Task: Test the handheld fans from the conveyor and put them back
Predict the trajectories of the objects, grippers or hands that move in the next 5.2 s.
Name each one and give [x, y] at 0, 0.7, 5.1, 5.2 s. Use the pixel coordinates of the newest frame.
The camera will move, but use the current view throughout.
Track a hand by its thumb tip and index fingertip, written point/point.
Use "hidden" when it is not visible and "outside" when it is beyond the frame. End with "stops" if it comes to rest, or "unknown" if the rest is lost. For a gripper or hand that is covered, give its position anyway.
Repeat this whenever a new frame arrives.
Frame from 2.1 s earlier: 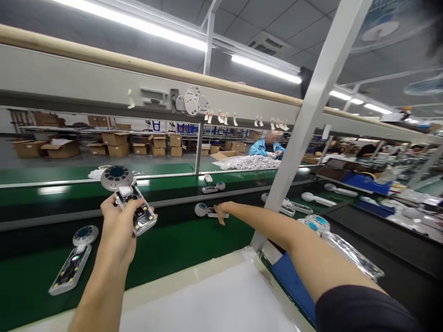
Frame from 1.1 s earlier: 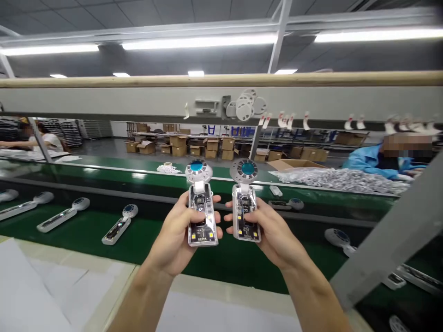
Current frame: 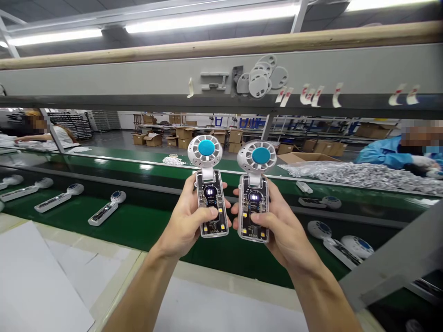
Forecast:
white handheld fan with blue hub: [255, 192] [253, 191] hidden [178, 223]
white handheld fan with blue hub: [359, 249] [359, 249] [240, 223] [253, 213]
white handheld fan with blue hub: [331, 244] [331, 244] [331, 244] [288, 237]
right hand: [247, 211]/[250, 176] [246, 207]/[250, 175] [237, 228]/[242, 229] [245, 218]/[250, 217]

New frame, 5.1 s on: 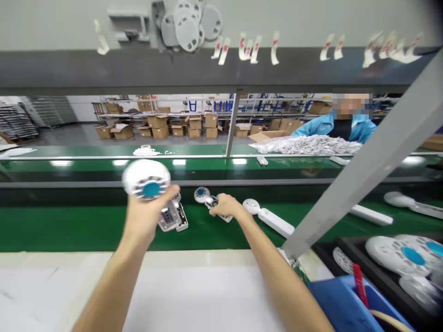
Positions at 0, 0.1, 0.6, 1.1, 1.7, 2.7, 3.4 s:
white handheld fan with blue hub: hidden [181, 207] outside stops
white handheld fan with blue hub: [212, 203] [222, 192] [239, 171] [228, 171] [227, 163] [216, 172] [218, 174]
white handheld fan with blue hub: [179, 213] [176, 213] [163, 210] [170, 183] [165, 167] [166, 173] [171, 178]
right hand: [211, 209]/[216, 209] [217, 198]/[222, 196] [229, 178]/[234, 174] [231, 183]/[222, 168] [221, 185]/[223, 158] [212, 196]/[211, 157] [213, 194]/[210, 160]

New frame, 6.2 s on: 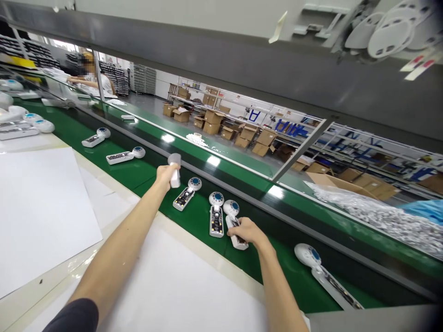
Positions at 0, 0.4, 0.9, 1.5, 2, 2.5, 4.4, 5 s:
white handheld fan with blue hub: [174, 170] [227, 174] [244, 171] [248, 169] [247, 170] [249, 172] [188, 177] [227, 223]
white handheld fan with blue hub: [235, 224] [261, 198] [290, 188] [322, 195] [323, 197] [324, 197] [335, 201] [361, 204]
left hand: [179, 162]/[177, 164] [231, 173]/[238, 175] [252, 194]/[247, 165] [253, 199]/[253, 161] [254, 202]/[255, 170] [259, 203]/[255, 167] [247, 178]/[233, 179] [241, 222]/[232, 215]
right hand: [232, 223]/[236, 228] [249, 197]/[251, 198] [274, 199]/[277, 184] [292, 213]/[307, 178] [297, 216]/[313, 174] [298, 215]/[311, 174] [306, 223]/[316, 175] [327, 219]/[338, 180]

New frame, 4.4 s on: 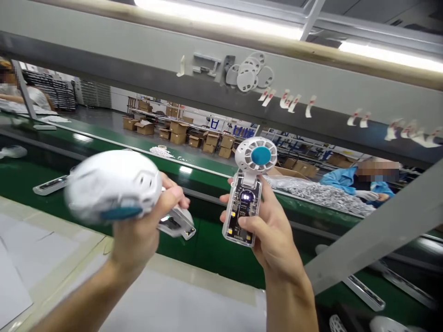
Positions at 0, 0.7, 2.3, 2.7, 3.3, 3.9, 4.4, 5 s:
white handheld fan with blue hub: [132, 196] [196, 230] [151, 215] stops
white handheld fan with blue hub: [249, 191] [263, 189] hidden [237, 217] [194, 224] stops
white handheld fan with blue hub: [245, 251] [245, 251] [153, 159] [163, 158] [161, 157] [171, 165] [179, 170] [186, 177]
white handheld fan with blue hub: [356, 286] [356, 286] [356, 286] [356, 286] [356, 286] [249, 241] [242, 219] [242, 180]
left hand: [185, 186]/[177, 189] [207, 225]/[199, 220] [162, 168]/[162, 160] [176, 177]/[166, 148] [174, 178]/[168, 156] [181, 183]/[174, 158] [186, 188]/[180, 159] [192, 195]/[188, 164]
right hand: [236, 213]/[243, 173] [249, 206]/[255, 174] unknown

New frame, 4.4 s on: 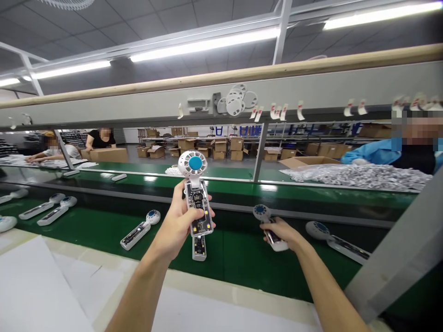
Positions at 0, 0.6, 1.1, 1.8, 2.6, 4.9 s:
white handheld fan with blue hub: [197, 194] [207, 198] [208, 199] [207, 199] [209, 199] [172, 192]
white handheld fan with blue hub: [270, 228] [254, 196] [252, 201] [249, 201] [255, 201] [215, 257]
left hand: [207, 208]/[195, 181] [213, 214]/[204, 184] [215, 214]/[206, 184] [216, 215]/[207, 185] [216, 214]/[209, 186] [198, 203]/[190, 183]
right hand: [260, 222]/[261, 223] [246, 207]/[249, 186] [244, 214]/[246, 182] [242, 215]/[245, 183] [248, 217]/[246, 184] unknown

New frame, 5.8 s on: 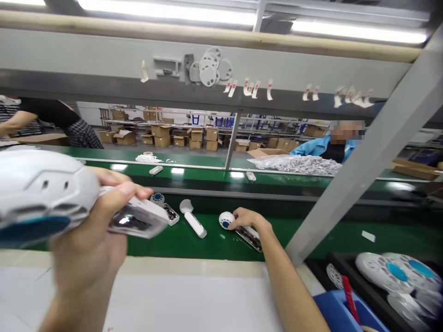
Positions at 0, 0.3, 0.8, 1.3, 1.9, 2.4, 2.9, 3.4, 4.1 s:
white handheld fan with blue hub: [196, 212] [211, 223] [225, 242] stops
white handheld fan with blue hub: [165, 208] [165, 208] [165, 208] [141, 210] [209, 152] hidden hidden hidden hidden
white handheld fan with blue hub: [240, 231] [240, 224] [271, 195] [368, 166] [312, 160] [251, 171] [219, 175] [220, 178] [217, 180]
right hand: [232, 226]/[234, 225] [231, 219]/[234, 221] [242, 187]/[241, 190] [256, 180]/[247, 175] [258, 181]/[252, 161] [231, 193]/[230, 169] [216, 194]/[220, 166] [220, 205]/[221, 162] [217, 201]/[219, 164]

